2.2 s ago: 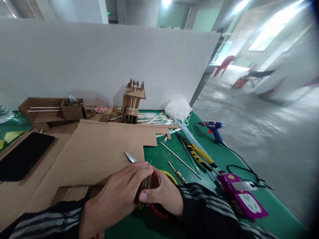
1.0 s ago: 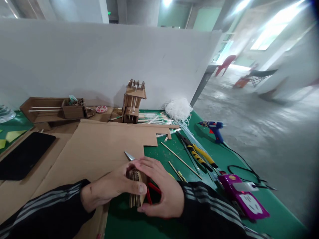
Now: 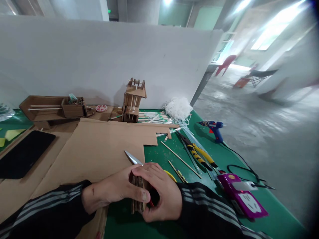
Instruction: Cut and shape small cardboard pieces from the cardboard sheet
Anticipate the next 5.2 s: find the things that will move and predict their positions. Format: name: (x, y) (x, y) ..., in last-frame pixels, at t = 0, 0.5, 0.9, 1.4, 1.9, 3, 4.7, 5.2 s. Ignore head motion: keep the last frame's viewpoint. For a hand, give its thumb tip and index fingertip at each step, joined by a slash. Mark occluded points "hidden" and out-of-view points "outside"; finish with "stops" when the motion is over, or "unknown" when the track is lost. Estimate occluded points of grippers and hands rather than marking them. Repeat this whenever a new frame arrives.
stack of small cardboard squares: (138, 191) (134, 171) (129, 164) (139, 196) (144, 176) (136, 168) (113, 145) (109, 143)
red and yellow handled scissors: (147, 171) (147, 171) (147, 171) (147, 171) (147, 171) (147, 171) (148, 178) (143, 182)
left hand: (153, 199)/(165, 170) (137, 166)/(146, 156) (128, 162)/(137, 147) (143, 225)/(140, 169) (142, 198)/(147, 156) (134, 174)/(138, 152) (118, 151)/(110, 124) (115, 148)/(103, 124)
right hand: (146, 208)/(131, 175) (138, 202)/(147, 153) (140, 190)/(146, 153) (152, 195)/(131, 186) (147, 178)/(140, 167) (150, 172)/(147, 171) (141, 190)/(143, 182) (138, 197)/(141, 192)

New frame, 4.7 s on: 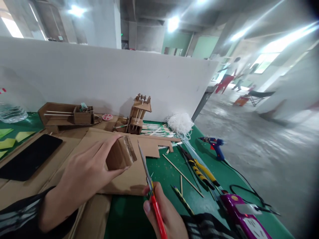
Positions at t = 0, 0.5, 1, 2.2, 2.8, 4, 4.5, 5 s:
stack of small cardboard squares: (121, 153) (117, 151) (117, 151) (123, 154) (125, 157) (129, 161) (131, 163) (132, 165)
red and yellow handled scissors: (151, 189) (145, 193) (145, 194) (150, 195) (151, 195) (152, 194) stops
left hand: (125, 160)/(121, 135) (121, 157)/(114, 134) (121, 156)/(114, 136) (126, 159)/(120, 137) (128, 161)/(124, 141) (130, 165)/(128, 145) (131, 166)/(129, 147) (129, 167)/(131, 148)
right hand: (143, 202)/(145, 194) (139, 210)/(142, 205) (138, 205)/(144, 207) (142, 200)/(149, 205) (142, 199)/(148, 203) (142, 198)/(149, 201) stops

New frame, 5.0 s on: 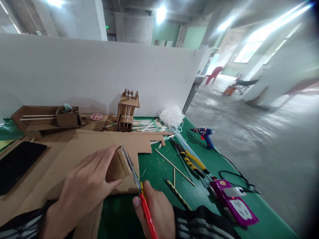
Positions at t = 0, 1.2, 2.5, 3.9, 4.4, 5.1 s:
stack of small cardboard squares: (119, 165) (122, 170) (128, 176) (102, 161) (113, 161) (122, 221)
red and yellow handled scissors: (141, 191) (141, 190) (144, 184) (139, 181) stops
left hand: (117, 167)/(117, 147) (121, 171)/(120, 149) (132, 183)/(129, 156) (94, 158)/(122, 153) (118, 177)/(128, 153) (124, 180)/(130, 154)
right hand: (134, 195)/(141, 198) (133, 194)/(141, 196) (139, 186)/(145, 192) (134, 142)/(136, 141) (144, 154)/(143, 150) (144, 164)/(142, 159)

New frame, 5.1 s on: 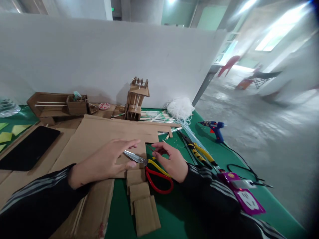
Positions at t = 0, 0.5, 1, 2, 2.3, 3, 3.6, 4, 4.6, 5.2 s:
stack of small cardboard squares: (142, 201) (142, 201) (142, 201) (138, 191) (142, 173) (134, 183) (137, 176) (135, 178) (143, 179) (143, 184)
red and yellow handled scissors: (151, 168) (151, 168) (145, 163) (150, 163) stops
left hand: (135, 165)/(141, 142) (134, 164)/(141, 163) (69, 98)/(66, 91) (126, 160)/(122, 157) unknown
right hand: (154, 152)/(152, 148) (144, 165)/(143, 156) (146, 168)/(141, 158) (139, 202)/(131, 169) (140, 185)/(137, 164) (142, 184)/(138, 167) (132, 198)/(135, 163) (138, 193)/(132, 163) (136, 203)/(138, 163) (135, 209)/(136, 165)

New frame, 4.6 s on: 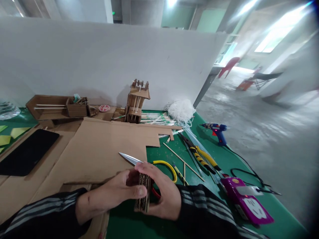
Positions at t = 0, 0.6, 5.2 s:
stack of small cardboard squares: (143, 192) (143, 196) (137, 174)
left hand: (147, 188)/(157, 172) (151, 196)/(158, 176) (142, 197)/(144, 161)

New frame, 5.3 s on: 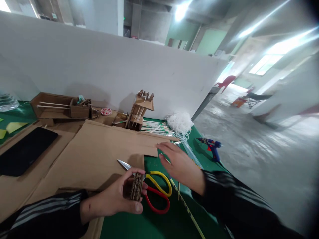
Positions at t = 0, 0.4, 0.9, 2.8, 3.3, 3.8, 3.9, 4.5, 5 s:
stack of small cardboard squares: (137, 187) (137, 193) (137, 191) (133, 190) (134, 198) (136, 215) (138, 223) (138, 215) hidden
red and yellow handled scissors: (149, 183) (149, 183) (149, 183) (149, 183) (149, 183) (149, 183) (149, 183) (149, 185) (181, 173)
small cardboard square: hidden hidden hidden hidden hidden (166, 174) (167, 174) (155, 186) (189, 176)
left hand: (141, 214)/(143, 175) (140, 220)/(144, 179) (141, 217)/(143, 178) (138, 209)/(140, 176) (137, 213)/(146, 178) (139, 235)/(151, 209) (138, 237)/(148, 218) (141, 227)/(140, 220) outside/(154, 231)

